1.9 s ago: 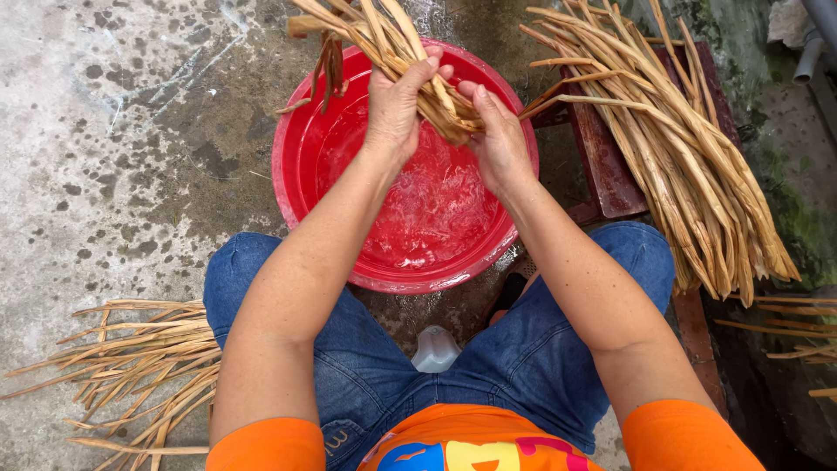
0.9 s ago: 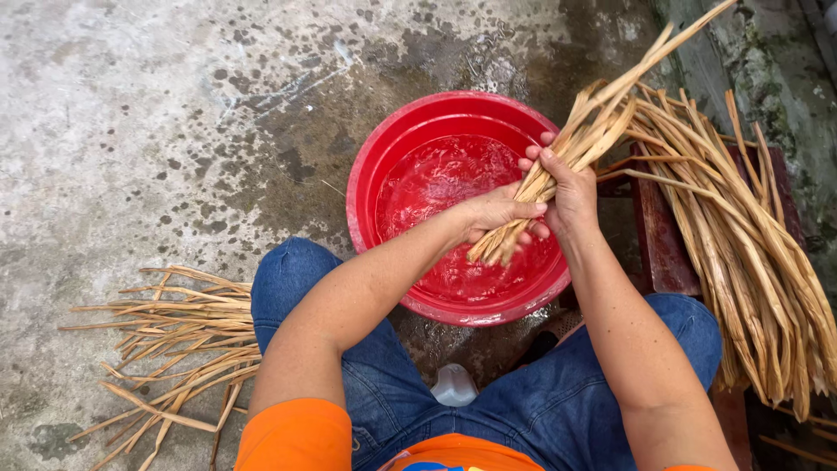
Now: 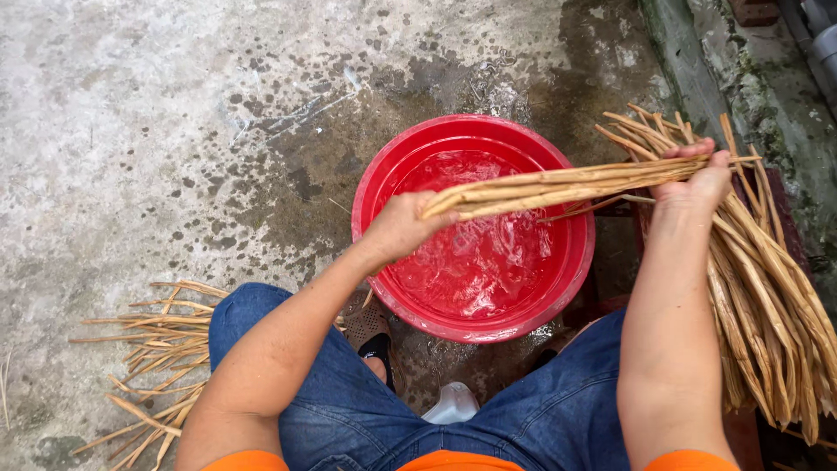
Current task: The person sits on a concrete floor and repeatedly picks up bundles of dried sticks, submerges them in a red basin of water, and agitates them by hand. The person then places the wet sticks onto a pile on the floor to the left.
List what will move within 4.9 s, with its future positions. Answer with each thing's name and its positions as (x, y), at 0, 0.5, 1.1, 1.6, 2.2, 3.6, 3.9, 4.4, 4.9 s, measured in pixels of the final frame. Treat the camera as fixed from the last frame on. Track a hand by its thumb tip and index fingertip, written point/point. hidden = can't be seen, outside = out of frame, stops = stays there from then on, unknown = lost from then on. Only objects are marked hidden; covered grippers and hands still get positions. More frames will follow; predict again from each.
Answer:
bundle of dried tan sticks: (575, 184) (484, 188) (560, 226) (463, 155) (526, 172) (416, 157) (489, 215) (519, 248) (453, 198)
left hand: (456, 219)/(451, 222) (488, 214)/(490, 217) (520, 278)/(508, 282) (453, 207)/(458, 195) (494, 242)/(498, 248) (416, 190)/(420, 198) (492, 255)/(488, 276) (491, 265)/(495, 266) (458, 229)/(458, 238)
right hand: (736, 144)/(704, 134) (489, 191)/(487, 176) (596, 159)/(590, 160) (565, 163)/(546, 174) (503, 191)/(519, 171) (534, 182)/(504, 193) (478, 206)/(472, 205) (572, 199)/(562, 199) (499, 203)/(474, 211)

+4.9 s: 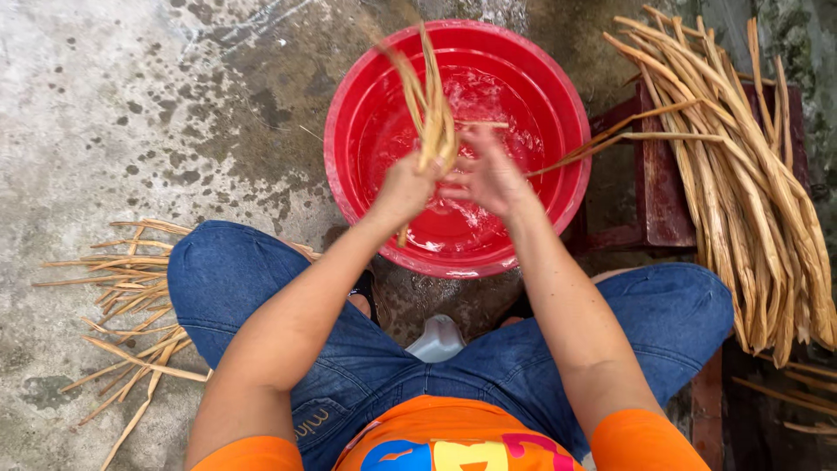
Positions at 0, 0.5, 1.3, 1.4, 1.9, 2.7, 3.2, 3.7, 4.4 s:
bundle of dried tan sticks: (434, 120) (472, 126) (443, 119) (441, 119) (425, 129) (492, 173) (445, 59) (460, 113) (432, 144)
left hand: (440, 157)/(440, 168) (463, 177)/(465, 181) (456, 161)/(452, 169) (437, 170)/(431, 172) (433, 176)/(429, 188) (485, 220)/(465, 215) (423, 80)/(411, 93) (446, 173)/(443, 156) (427, 151)/(410, 162)
right hand: (486, 126)/(458, 136) (522, 120)/(491, 123) (441, 185)/(438, 180) (442, 192)/(444, 179) (447, 171)/(451, 187) (485, 160)/(478, 156) (510, 121)/(464, 138) (446, 129)/(436, 137) (415, 208)/(419, 214)

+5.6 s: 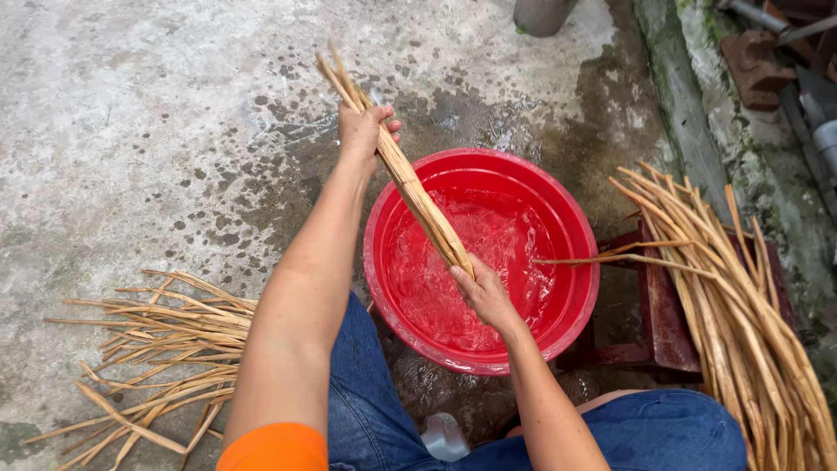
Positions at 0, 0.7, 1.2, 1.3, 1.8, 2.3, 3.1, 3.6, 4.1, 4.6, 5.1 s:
bundle of dried tan sticks: (405, 177) (453, 225) (468, 204) (477, 200) (470, 189) (426, 181) (499, 206) (427, 196) (506, 228) (441, 207) (817, 315)
left hand: (393, 103)/(380, 95) (439, 197)/(432, 180) (496, 208)/(475, 232) (505, 201)/(481, 208) (470, 130)/(475, 125) (375, 83)/(389, 92) (514, 179)/(513, 178) (399, 84)/(404, 97) (523, 212)/(514, 235) (425, 133)/(427, 140) (567, 161)/(580, 145)
right hand: (452, 267)/(450, 271) (461, 309)/(460, 310) (465, 235)/(459, 238) (472, 234)/(468, 229) (497, 263)/(502, 230) (504, 285)/(499, 252) (494, 252)/(515, 215) (479, 293)/(477, 260) (510, 248)/(501, 247) (483, 287)/(475, 284) (812, 336)/(822, 313)

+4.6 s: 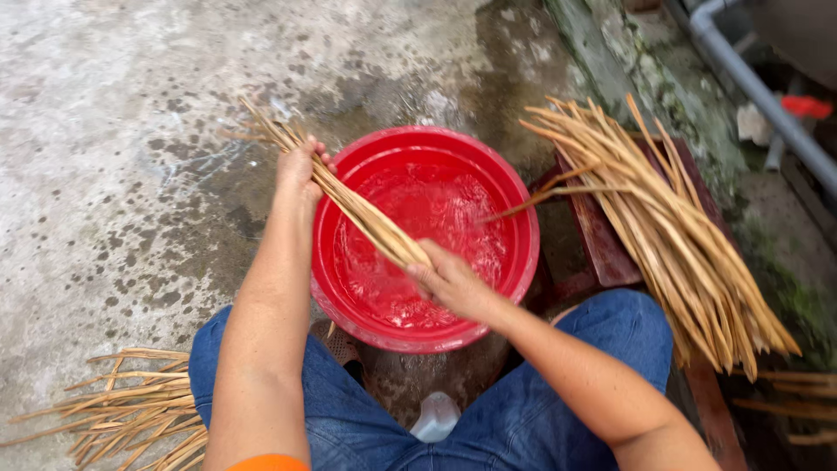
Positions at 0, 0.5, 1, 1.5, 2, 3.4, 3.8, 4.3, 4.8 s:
bundle of dried tan sticks: (347, 200) (707, 196) (707, 236) hidden hidden hidden hidden hidden hidden
bundle of dried tan sticks: hidden hidden hidden hidden (167, 405) (138, 383) (109, 317) (288, 176) (409, 222)
left hand: (311, 130)/(315, 136) (422, 122)/(438, 101) (410, 107)/(416, 106) unknown
right hand: (407, 267)/(402, 265) (708, 216)/(710, 192) (748, 315)/(776, 284) (709, 261)/(766, 245) (551, 225)/(548, 202) (497, 227)/(489, 203) (502, 235)/(492, 211) (516, 244)/(507, 218) (511, 246)/(506, 224)

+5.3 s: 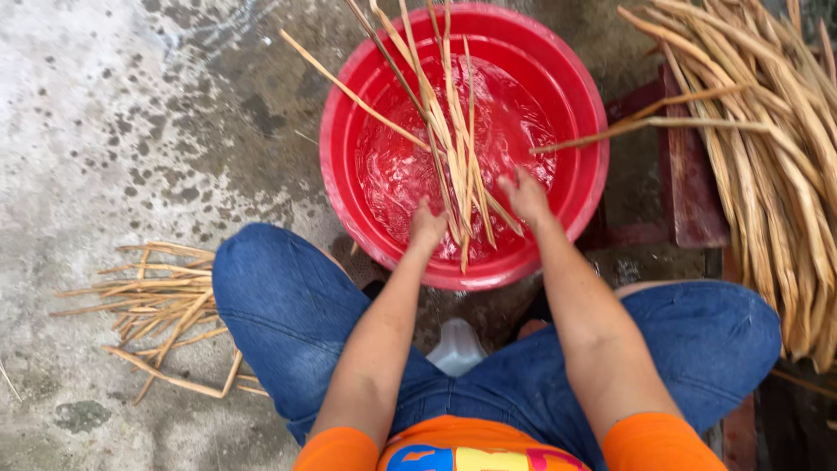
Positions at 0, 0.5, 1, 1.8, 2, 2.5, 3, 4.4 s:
bundle of dried tan sticks: (447, 131) (429, 137) (419, 135) (390, 85) (363, 82) (528, 50) (427, 123) (415, 97)
left hand: (452, 207)/(424, 186) (466, 234)/(457, 232) (459, 200)/(451, 210) (347, 2)/(354, 8) outside (372, 24)/(380, 56) (414, 40)/(422, 46) (370, 4)/(388, 22)
right hand: (490, 168)/(515, 151) (447, 198)/(448, 200) (436, 211)/(435, 221) (522, 206)/(523, 195) (517, 193)/(511, 185) (548, 159)/(545, 146) (461, 213)/(458, 193) (481, 208)/(473, 194)

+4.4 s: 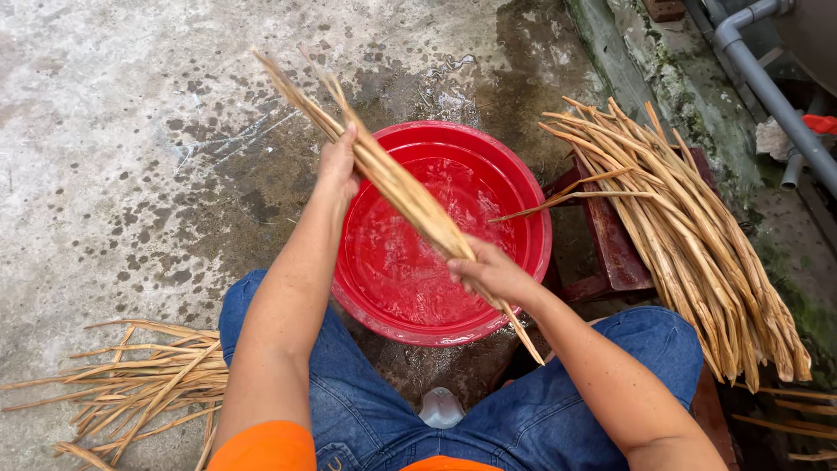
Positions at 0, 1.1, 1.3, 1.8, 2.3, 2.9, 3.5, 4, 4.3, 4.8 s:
bundle of dried tan sticks: (392, 183) (518, 172) (525, 169) (498, 165) (455, 172) (520, 206) (468, 156) (503, 209) (472, 157) (472, 213)
left hand: (359, 119)/(371, 131) (492, 238)/(485, 245) (488, 250)/(486, 247) (460, 206)/(459, 201) (465, 195)/(469, 184) (489, 267)/(484, 277) (414, 230)/(419, 237) (438, 276)/(439, 277) (397, 237)/(400, 245) (448, 289)/(433, 299)
right hand: (448, 260)/(441, 251) (500, 177)/(500, 174) (506, 175)/(509, 170) (471, 193)/(468, 185) (458, 225)/(464, 181) (528, 165)/(518, 165) (477, 175)/(452, 175) (533, 146)/(517, 150) (542, 144)/(492, 149) (476, 169)/(466, 172)

